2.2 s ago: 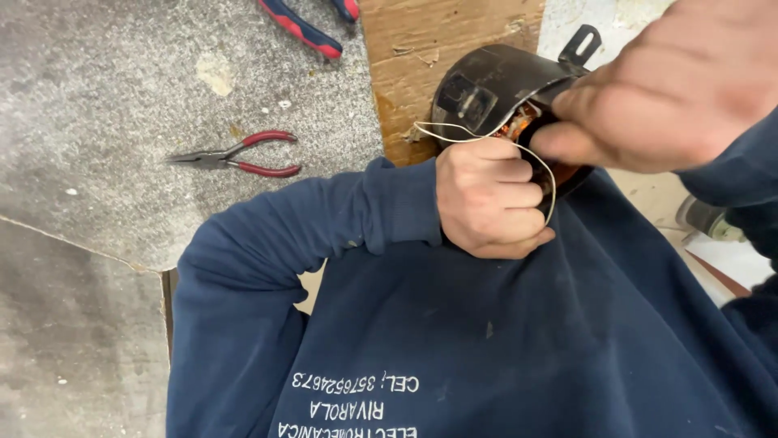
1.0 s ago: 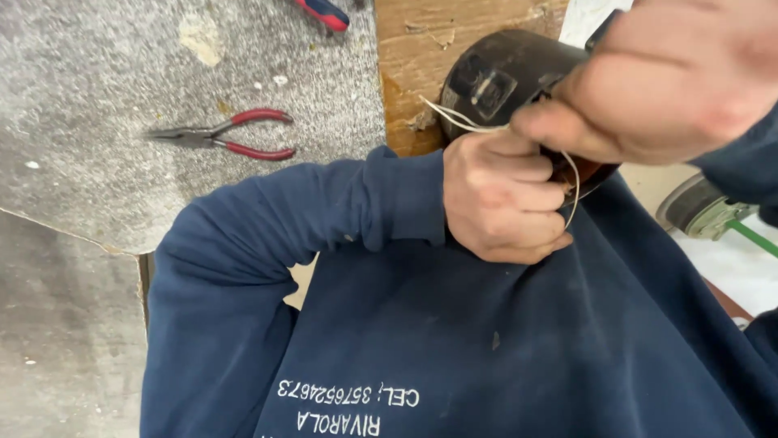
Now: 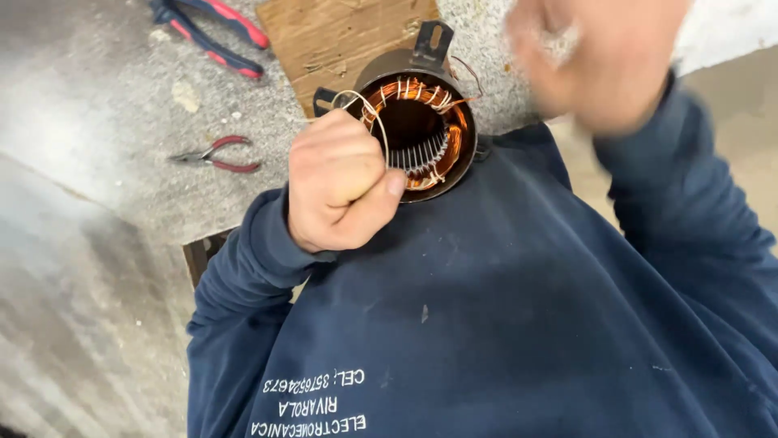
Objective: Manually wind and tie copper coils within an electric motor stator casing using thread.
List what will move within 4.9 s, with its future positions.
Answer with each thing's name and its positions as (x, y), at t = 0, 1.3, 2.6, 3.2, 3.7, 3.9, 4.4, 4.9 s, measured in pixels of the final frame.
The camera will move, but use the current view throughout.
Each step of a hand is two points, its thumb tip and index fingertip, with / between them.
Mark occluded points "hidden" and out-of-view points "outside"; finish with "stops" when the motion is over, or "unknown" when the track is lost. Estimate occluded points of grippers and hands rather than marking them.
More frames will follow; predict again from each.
dark motor stator casing with copper coils: (405, 125) (410, 111) (391, 117) (378, 123) (373, 124) (372, 125) (356, 130) (377, 122)
white lacing thread: (371, 107) (353, 96) (345, 73) (353, 70) (339, 73) (334, 72) (349, 70) (361, 92)
left hand: (397, 175)/(351, 195) (357, 175)/(359, 185) (364, 100)/(339, 77) (357, 104)/(327, 78) (354, 107)/(325, 79) (354, 107)/(327, 80) (346, 112)/(306, 73) (355, 107)/(328, 77)
right hand: (516, 60)/(524, 25) (402, 154)/(417, 155) (400, 70)/(377, 71) (399, 68)/(403, 58) (370, 80)/(353, 78) (368, 91)/(362, 82) (414, 60)/(390, 60) (408, 81)/(395, 74)

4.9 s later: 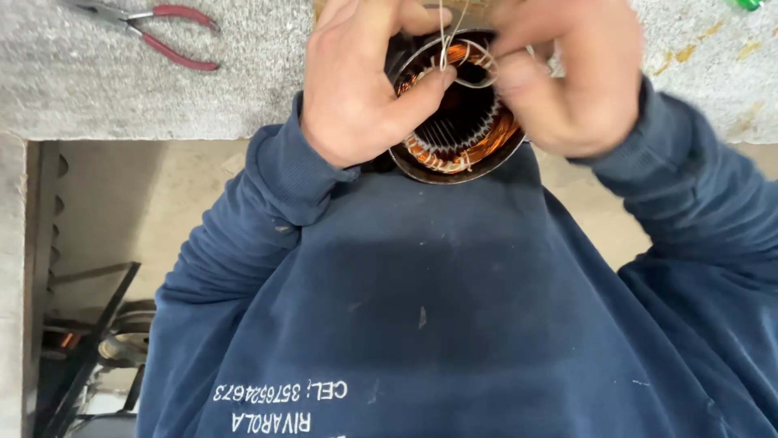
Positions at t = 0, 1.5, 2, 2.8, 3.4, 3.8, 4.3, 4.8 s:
dark motor stator casing with copper coils: (458, 103) (464, 99) (459, 96) (518, 84) (510, 88) (516, 89) (508, 81) (509, 89)
white lacing thread: (456, 61) (502, 192) (535, 183) (505, 189) (448, 38) (444, 120) (423, 193) (486, 236)
left hand: (435, 73)/(429, 25) (434, 65)/outside (435, 64)/(419, 24) (467, 240)/(477, 206) (519, 212)/(483, 202) (491, 226)/(451, 209) (483, 211)/(440, 188) (514, 266)/(490, 256)
right hand: (514, 74)/(510, 61) (606, 352)/(528, 277) (716, 377)/(576, 248) (544, 289)/(514, 286) (449, 161)/(460, 115) (478, 170)/(492, 156) (484, 174)/(508, 170) (468, 183)/(469, 140)

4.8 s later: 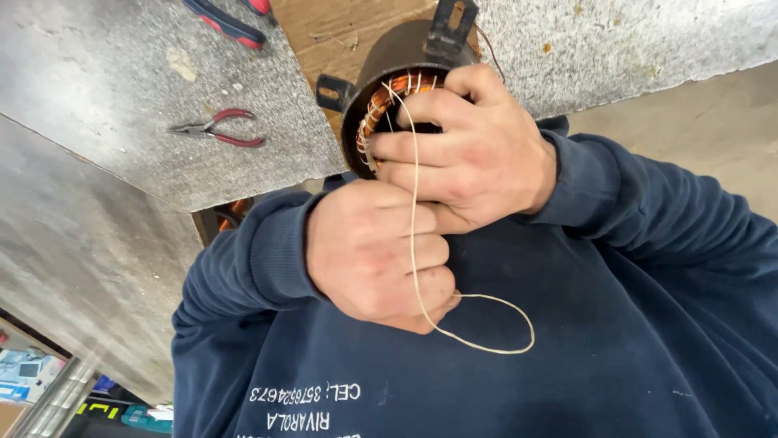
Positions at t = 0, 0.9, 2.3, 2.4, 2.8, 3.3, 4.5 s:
dark motor stator casing with copper coils: (411, 100) (404, 99) (360, 147) (358, 150) (394, 122) (382, 126) (383, 131)
white lacing thread: (415, 249) (374, 209) (364, 43) (360, 45) (363, 54) (359, 59) (355, 71)
left hand: (448, 276)/(407, 271) (397, 252)/(349, 234) (376, 105)/(328, 42) (371, 103)/(329, 56) (373, 90)/(350, 69) (361, 91)/(339, 58) (365, 102)/(346, 69)
right hand: (400, 199)/(383, 160) (422, 209)/(436, 182) (335, 126)/(400, 129) (340, 121)/(393, 123) (409, 86)/(417, 71) (414, 60)/(390, 59) (422, 70)/(399, 65)

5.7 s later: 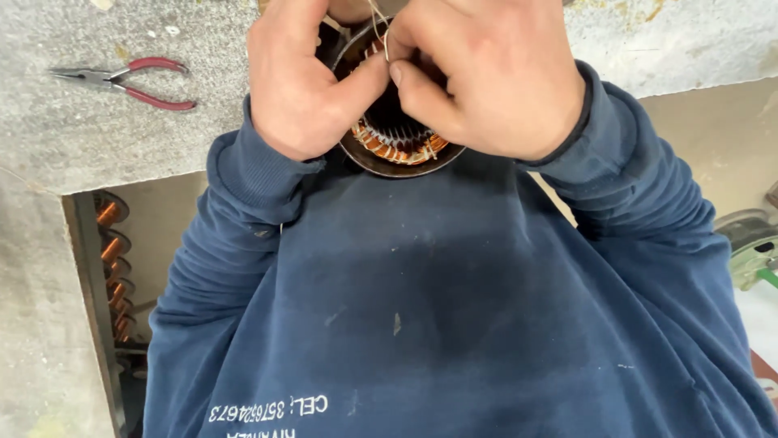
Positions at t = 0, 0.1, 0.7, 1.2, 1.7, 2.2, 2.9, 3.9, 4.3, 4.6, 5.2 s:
dark motor stator casing with copper coils: (401, 97) (401, 95) (396, 96) (397, 94) (398, 92) (395, 90) (392, 85) (390, 77) (392, 65) (392, 64) (392, 75)
white lacing thread: (384, 32) (385, 29) (378, 36) (393, 57) (411, 82) (420, 103) (470, 143) (535, 166) (529, 193) (532, 187) (487, 195)
left hand: (377, 55)/(357, 15) (376, 56)/(354, 16) (373, 54)/(358, 25) (367, 59)/(352, 23) (376, 54)/(354, 24) (369, 52)/(352, 19) (362, 52)/(348, 12) (449, 213)/(426, 201) (423, 261)/(388, 240) (461, 268)/(424, 254) (452, 274)/(399, 260)
right hand: (414, 70)/(419, 60) (417, 74)/(427, 64) (422, 65)/(404, 51) (407, 113)/(430, 75) (462, 140)/(470, 134) (430, 163)/(445, 147) (610, 327)/(490, 242) (656, 403)/(526, 302) (389, 136)/(365, 98) (396, 130)/(379, 103) (418, 180)/(431, 147)

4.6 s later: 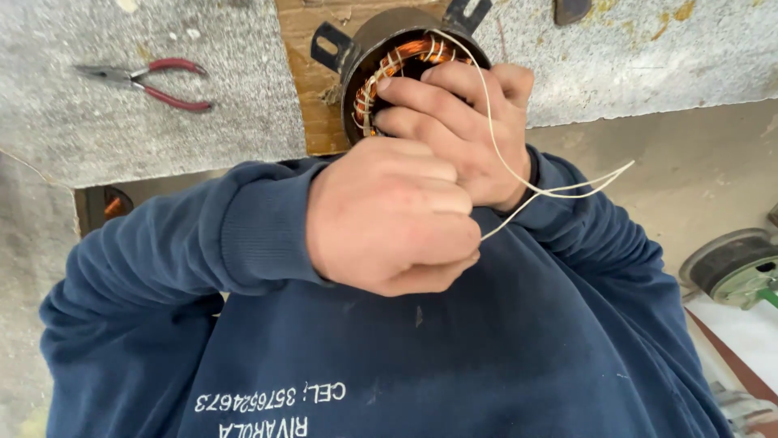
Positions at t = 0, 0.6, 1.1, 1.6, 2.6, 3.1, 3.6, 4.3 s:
dark motor stator casing with copper coils: (413, 80) (410, 91) (408, 78) (413, 97) (420, 98) (408, 97) (402, 98) (367, 92)
white lacing thread: (535, 191) (491, 201) (472, 152) (372, 108) (391, 99) (392, 97) (391, 101) (456, 187)
left hand: (468, 262)/(436, 247) (458, 269)/(411, 253) (420, 209)/(426, 185) (362, 80)/(368, 60) (376, 72)/(402, 38) (402, 42)/(430, 7) (411, 44)/(426, 11) (427, 187)/(430, 149)
right hand: (411, 139)/(398, 114) (426, 186)/(440, 158) (422, 170)/(429, 143) (422, 163)/(437, 147) (417, 160)/(444, 150) (418, 165)/(448, 155) (413, 167)/(444, 158) (495, 269)/(489, 248)

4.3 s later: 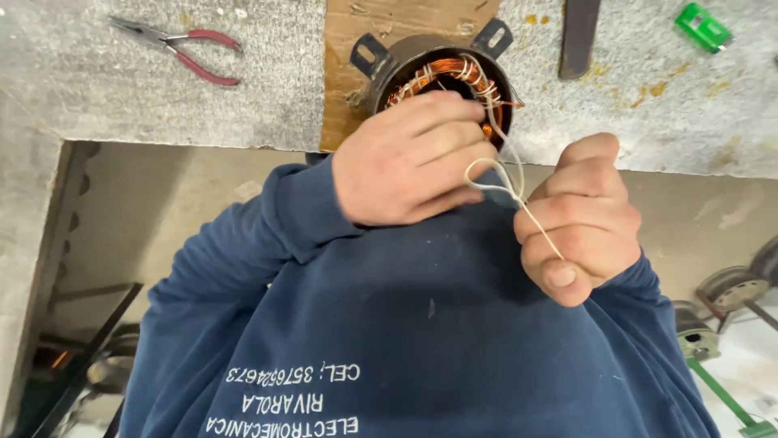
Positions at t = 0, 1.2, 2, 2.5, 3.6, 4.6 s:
dark motor stator casing with copper coils: (440, 95) (431, 102) (417, 100) (423, 104) (461, 123) (478, 132)
white lacing thread: (511, 189) (515, 206) (496, 202) (491, 203) (528, 213) (480, 237)
flat dark blade-like tool: (579, 34) (506, 102) (483, 94) (464, 100) (553, 136) hidden
left hand: (477, 189)/(492, 151) (457, 227)/(428, 214) (452, 227)/(423, 212) (445, 226)/(418, 213) (448, 232)/(414, 219) (452, 242)/(421, 226)
right hand: (547, 262)/(531, 249) (561, 104)/(573, 87) (482, 86)/(484, 75) (479, 89)/(467, 84) (552, 131)/(556, 118) (509, 135)/(512, 112)

